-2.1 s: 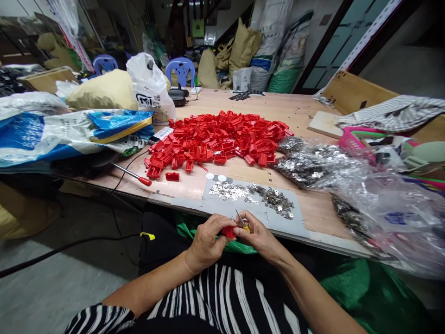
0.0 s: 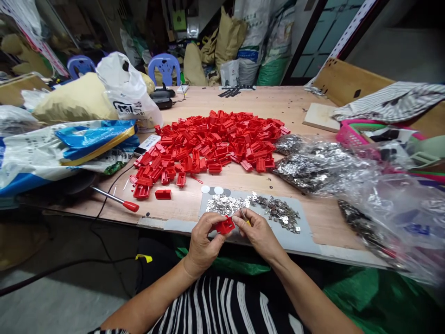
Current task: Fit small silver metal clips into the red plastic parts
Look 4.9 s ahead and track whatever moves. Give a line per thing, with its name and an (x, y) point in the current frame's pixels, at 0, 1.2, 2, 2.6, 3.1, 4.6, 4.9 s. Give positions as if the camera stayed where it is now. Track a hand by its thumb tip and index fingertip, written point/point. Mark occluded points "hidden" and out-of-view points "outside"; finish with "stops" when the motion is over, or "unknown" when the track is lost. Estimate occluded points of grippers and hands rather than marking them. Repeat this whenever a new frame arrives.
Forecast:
red plastic housing: (225, 225) (229, 234) (224, 228) (226, 228) (221, 229) (217, 229) (222, 236)
small yellow-handled screwdriver: (245, 219) (253, 234) (239, 237) (240, 239) (242, 230) (240, 232) (239, 239)
left hand: (227, 232)/(227, 219) (234, 238)/(232, 224) (230, 230)/(230, 215) (230, 231)/(231, 214) (229, 240)/(226, 219) (226, 236)/(224, 222) (218, 227)/(219, 231)
right hand: (234, 216)/(236, 222) (246, 236)/(241, 234) (234, 241)/(225, 238) (234, 242)/(227, 241) (242, 235)/(232, 226) (239, 235)/(231, 228) (237, 244)/(226, 224)

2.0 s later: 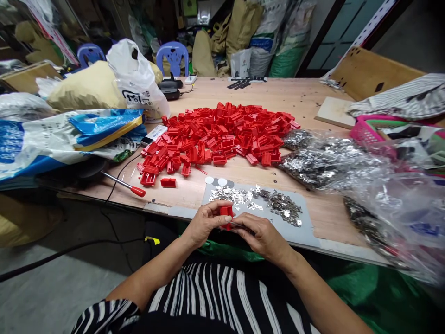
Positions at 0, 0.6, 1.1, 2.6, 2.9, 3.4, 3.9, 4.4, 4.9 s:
red plastic housing: (226, 216) (227, 216) (223, 217) (219, 217) (224, 223) (227, 228) (224, 239) hidden hidden
small yellow-handled screwdriver: (240, 225) (241, 227) (243, 220) (242, 221) (240, 227) (240, 231) (263, 215) (260, 206) (262, 208)
left hand: (232, 218)/(232, 205) (232, 218)/(234, 204) (231, 227)/(229, 208) (227, 224)/(226, 211) (221, 215)/(221, 219) (222, 219)/(225, 222) (222, 230)/(227, 234) (222, 236)/(223, 238) (187, 195)/(184, 184)
right hand: (235, 229)/(226, 226) (235, 230)/(229, 228) (243, 224)/(234, 215) (240, 224)/(233, 217) (238, 232)/(228, 213) (238, 233)/(228, 224) (257, 215)/(254, 209) (256, 204)/(254, 201) (255, 204)/(255, 201)

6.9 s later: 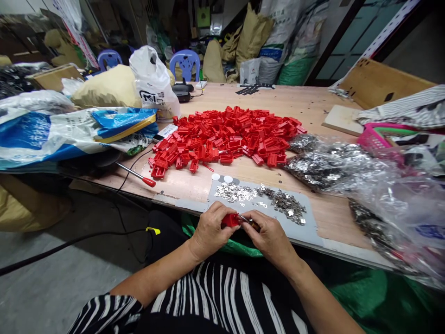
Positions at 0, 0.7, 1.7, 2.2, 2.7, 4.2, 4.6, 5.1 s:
red plastic housing: (231, 220) (233, 221) (238, 235) (226, 219) (226, 216) (229, 215) (227, 212) (228, 211)
small yellow-handled screwdriver: (250, 222) (256, 219) (255, 228) (251, 206) (253, 212) (252, 214) (246, 220) (245, 220)
left hand: (238, 224)/(237, 215) (238, 225)/(237, 214) (247, 245)/(242, 228) (236, 227)/(231, 214) (232, 222)/(233, 208) (236, 223)/(233, 205) (230, 218)/(236, 204) (231, 218)/(237, 203)
right hand: (243, 221)/(238, 221) (246, 218)/(244, 216) (248, 233)/(244, 225) (246, 206)/(245, 207) (240, 210)/(243, 209) (245, 213)/(242, 213) (242, 221)/(238, 217) (242, 220)/(236, 219)

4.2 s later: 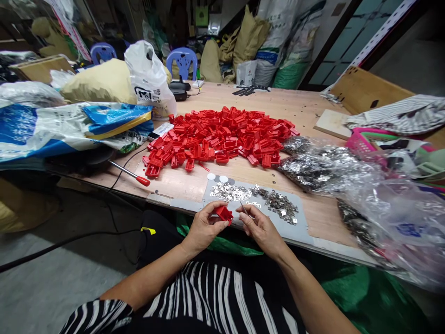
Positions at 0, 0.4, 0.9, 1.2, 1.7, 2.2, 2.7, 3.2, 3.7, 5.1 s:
red plastic housing: (224, 214) (222, 212) (223, 210) (223, 211) (221, 211) (222, 218) (222, 219) (215, 232) hidden hidden
red plastic housing: (189, 165) (189, 165) (189, 165) (189, 165) (189, 165) (189, 165) (189, 165) (189, 165) (189, 165) (212, 207)
small yellow-handled screwdriver: (247, 213) (241, 219) (239, 220) (239, 219) (234, 218) (237, 224) (237, 223) (242, 220) (248, 195) (247, 207)
left hand: (230, 222)/(228, 205) (225, 217)/(231, 203) (226, 217)/(231, 202) (225, 217)/(231, 205) (225, 218)/(228, 206) (219, 211)/(217, 213) (217, 210)/(221, 213) (214, 223)/(217, 226) (210, 227)/(218, 236) (215, 213)/(213, 201)
right hand: (240, 213)/(236, 213) (237, 220)/(233, 216) (236, 219)/(231, 218) (236, 219)/(231, 219) (234, 219)/(228, 215) (235, 225)/(225, 208) (233, 225)/(223, 213) (239, 216)/(231, 214) (241, 193)/(238, 190) (237, 205)/(233, 203)

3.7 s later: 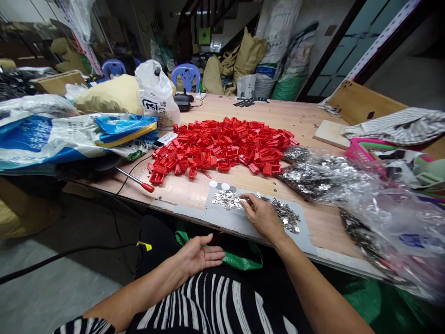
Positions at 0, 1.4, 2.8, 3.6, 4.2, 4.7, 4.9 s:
red plastic housing: (192, 173) (214, 215) (221, 225) (221, 228) (223, 232) (224, 244) (226, 241)
small yellow-handled screwdriver: (249, 203) (249, 215) (242, 227) (242, 225) (241, 227) (241, 232) (243, 231)
left hand: (212, 235)/(220, 244) (217, 220)/(215, 209) (225, 230)/(225, 216) (219, 220)/(230, 216) (222, 222)/(232, 222) (228, 233)/(235, 222) (227, 226)/(234, 220)
right hand: (242, 201)/(240, 198) (238, 213)/(235, 210) (236, 228)/(232, 227) (234, 224)/(229, 222) (234, 228)/(227, 227) (230, 236)/(237, 236) (233, 234)/(238, 234)

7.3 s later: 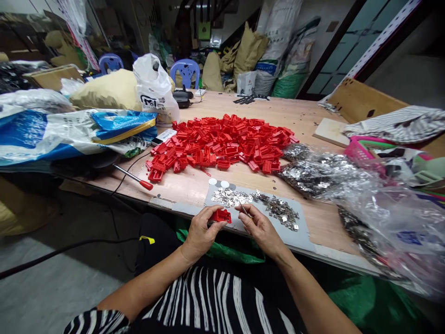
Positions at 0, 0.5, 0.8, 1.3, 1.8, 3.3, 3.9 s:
small yellow-handled screwdriver: (248, 214) (237, 224) (237, 225) (242, 220) (237, 222) (232, 223) (229, 220)
right hand: (240, 214)/(235, 210) (235, 227)/(225, 222) (233, 228)/(227, 227) (238, 224)/(233, 218) (234, 222)/(228, 219) (229, 222)/(224, 221) (229, 222)/(223, 218)

